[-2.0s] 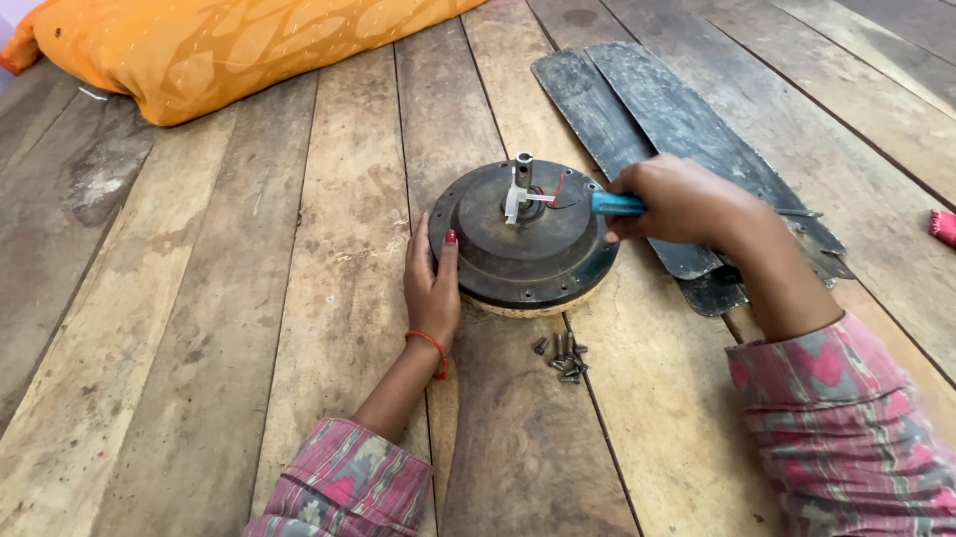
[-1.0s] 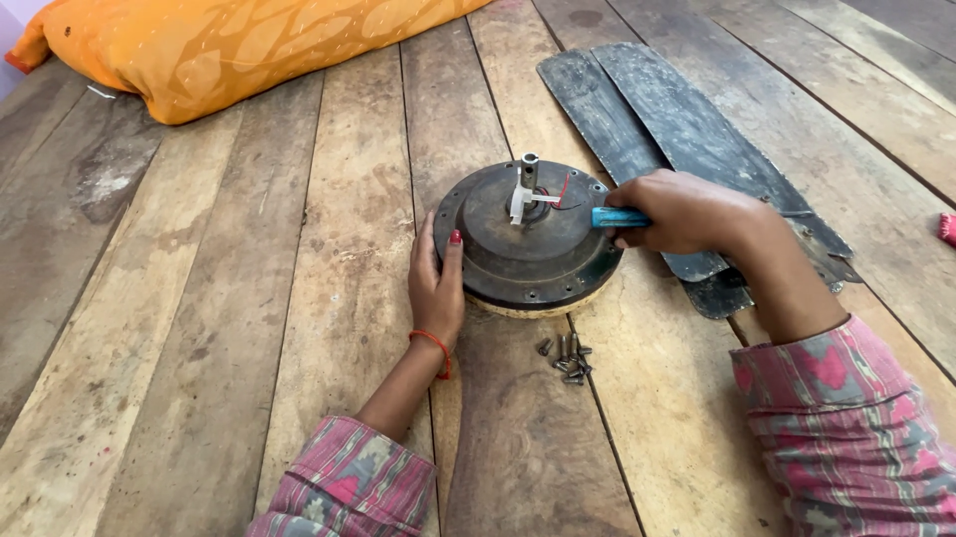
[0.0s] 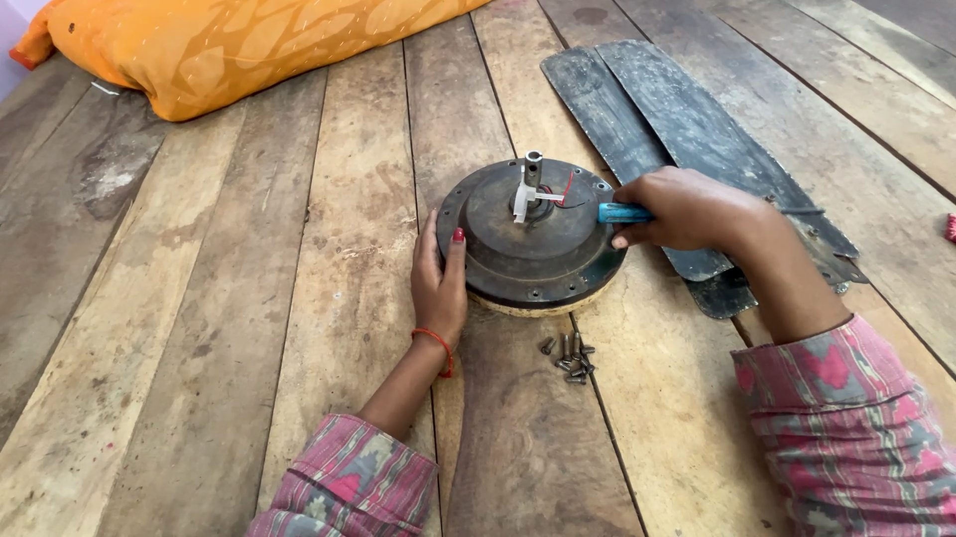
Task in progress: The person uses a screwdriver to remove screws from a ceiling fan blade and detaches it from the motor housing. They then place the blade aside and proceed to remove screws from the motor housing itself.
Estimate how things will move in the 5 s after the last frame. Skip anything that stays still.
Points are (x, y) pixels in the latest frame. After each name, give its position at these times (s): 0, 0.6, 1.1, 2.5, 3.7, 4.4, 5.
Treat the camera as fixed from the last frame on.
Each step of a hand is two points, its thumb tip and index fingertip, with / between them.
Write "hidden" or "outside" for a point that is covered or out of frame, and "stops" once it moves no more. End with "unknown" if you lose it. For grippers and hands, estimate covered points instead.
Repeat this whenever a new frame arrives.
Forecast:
blue-handled screwdriver: (633, 213) (622, 225) (564, 392) (695, 226) (698, 214) (671, 270) (522, 322)
worn dark fan blade with bracket: (715, 136) (715, 136) (715, 136) (708, 149) (707, 130) (576, 116) (321, 236)
left hand: (460, 234)/(434, 209) (460, 234)/(434, 210) (457, 233)/(433, 208) (441, 236)/(423, 212) (439, 239)/(421, 216) (458, 242)/(430, 196) (337, 241)/(345, 230)
right hand: (612, 250)/(628, 230) (599, 255)/(618, 249) (578, 387)/(564, 371) (706, 234)/(723, 216) (729, 196)/(733, 193) (688, 211)/(673, 192) (528, 257)/(486, 246)

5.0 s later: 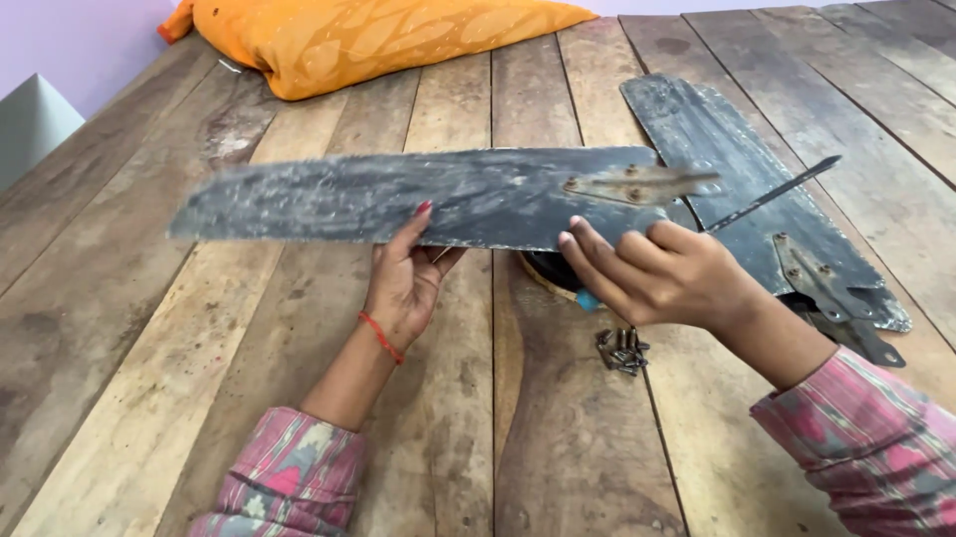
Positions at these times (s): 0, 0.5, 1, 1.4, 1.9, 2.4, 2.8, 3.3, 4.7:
blue-handled screwdriver: (592, 298) (636, 280) (625, 308) (634, 318) (669, 314) (689, 306) (686, 307) (578, 305) (558, 296)
round black fan motor housing: (556, 268) (591, 234) (596, 232) (601, 232) (605, 234) (606, 234) (603, 233) (592, 229) (599, 226)
worn dark fan blade with bracket: (433, 197) (270, 234) (292, 233) (290, 237) (295, 237) (293, 237) (303, 239) (295, 235) (258, 216)
left hand: (424, 213)/(430, 205) (299, 246)/(306, 238) (302, 245)/(311, 241) (300, 247)/(309, 242) (301, 249)/(312, 243) (305, 251)/(311, 243) (315, 252)/(317, 247) (317, 249)/(317, 242) (301, 246)/(303, 237)
right hand: (604, 241)/(568, 226) (603, 263)/(617, 229) (591, 315)/(594, 247) (624, 316)/(596, 242) (665, 306)/(611, 246) (699, 303)/(637, 244) (688, 309)/(636, 242) (548, 306)/(535, 243) (550, 294)/(523, 242)

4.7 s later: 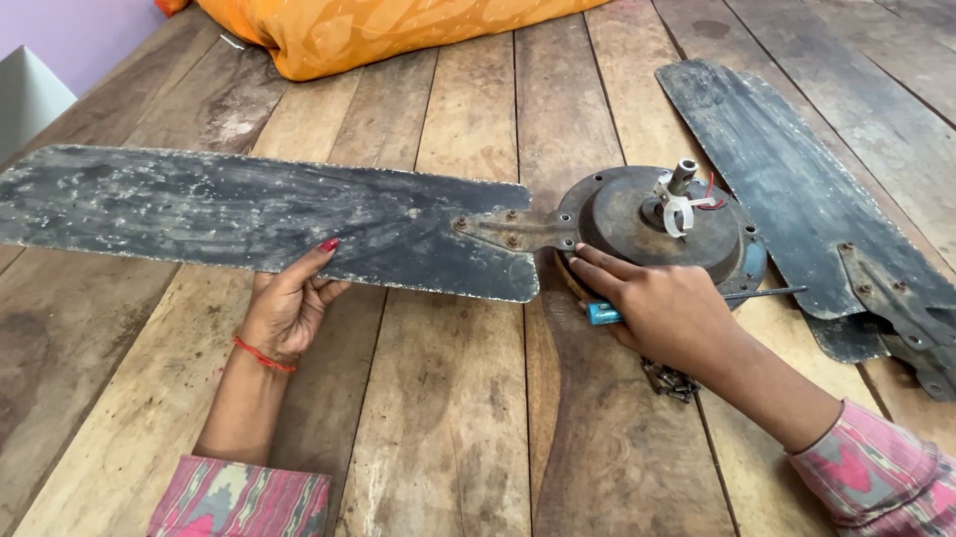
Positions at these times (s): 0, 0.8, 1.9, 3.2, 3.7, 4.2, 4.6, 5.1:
blue-handled screwdriver: (608, 313) (606, 310) (750, 402) (741, 387) (698, 332) (575, 231) (613, 249) (726, 371)
worn dark fan blade with bracket: (284, 218) (282, 220) (324, 223) (295, 217) (283, 218) (275, 219) (282, 218) (320, 220)
right hand: (599, 311)/(569, 252) (596, 314)/(567, 251) (724, 384)/(710, 358) (729, 389)/(694, 347) (664, 300)/(650, 284) (570, 238)/(576, 220) (591, 262)/(599, 238) (727, 378)/(688, 341)

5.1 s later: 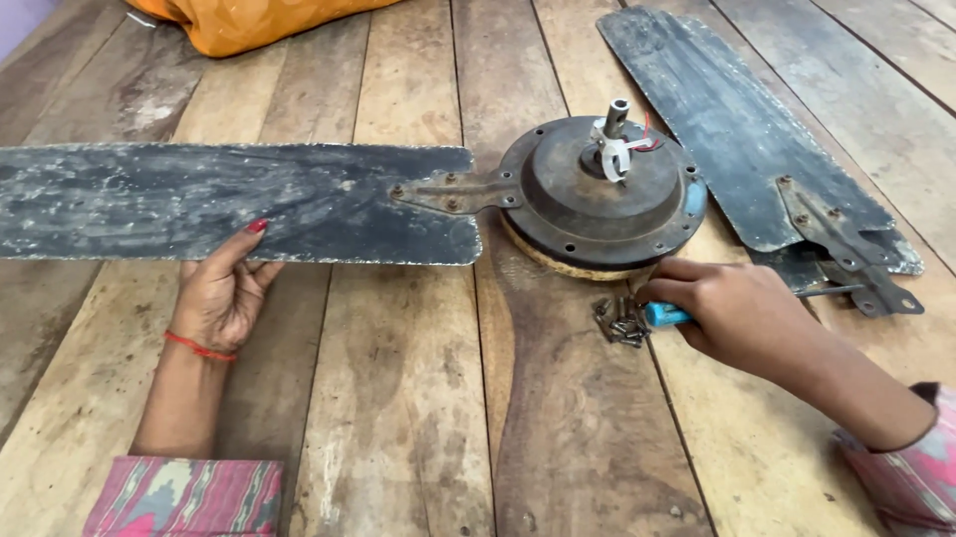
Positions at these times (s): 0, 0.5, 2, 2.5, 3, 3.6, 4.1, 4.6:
blue-handled screwdriver: (671, 315) (676, 315) (550, 196) (509, 178) (517, 183) stops
worn dark fan blade with bracket: (248, 203) (257, 201) (203, 199) (195, 201) stops
right hand: (672, 322)/(633, 290) (679, 325)/(644, 302) (567, 204)/(523, 173) (501, 192)/(506, 174) (497, 197)/(513, 178) (513, 197)/(513, 176) stops

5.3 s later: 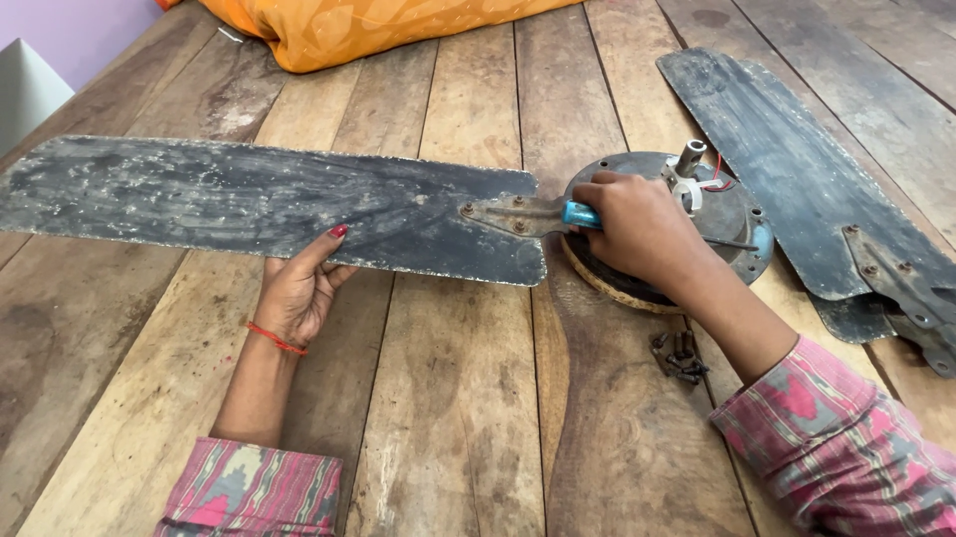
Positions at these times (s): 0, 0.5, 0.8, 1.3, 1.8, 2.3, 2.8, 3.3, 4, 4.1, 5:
right hand: (594, 224)/(574, 201) (580, 226)/(573, 201) (571, 228)/(575, 204) (572, 222)/(577, 213) (581, 226)/(575, 198) (594, 220)/(569, 201) (573, 218)/(569, 203) (582, 220)/(569, 199) (558, 225)/(575, 208) (566, 220)/(578, 196) (576, 217)/(581, 204)

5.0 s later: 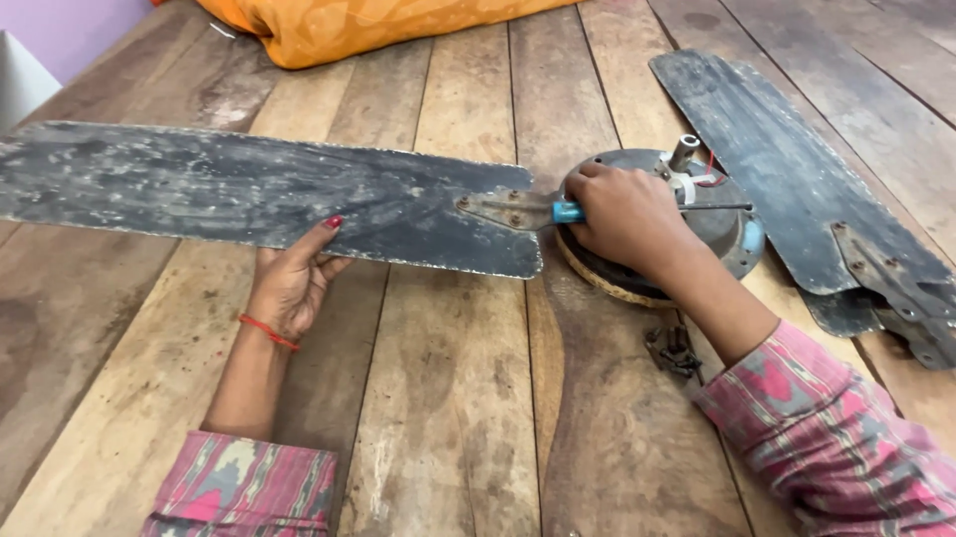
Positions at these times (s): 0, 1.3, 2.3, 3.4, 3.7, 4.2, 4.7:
blue-handled screwdriver: (571, 212) (572, 216) (589, 202) (590, 201) (586, 207) (579, 212) (577, 210)
right hand: (573, 213)/(577, 201) (584, 220)/(570, 202) (592, 214)/(578, 195) (593, 212)/(573, 187) (593, 217)/(565, 189) (584, 207)/(561, 191) (599, 212)/(564, 196)

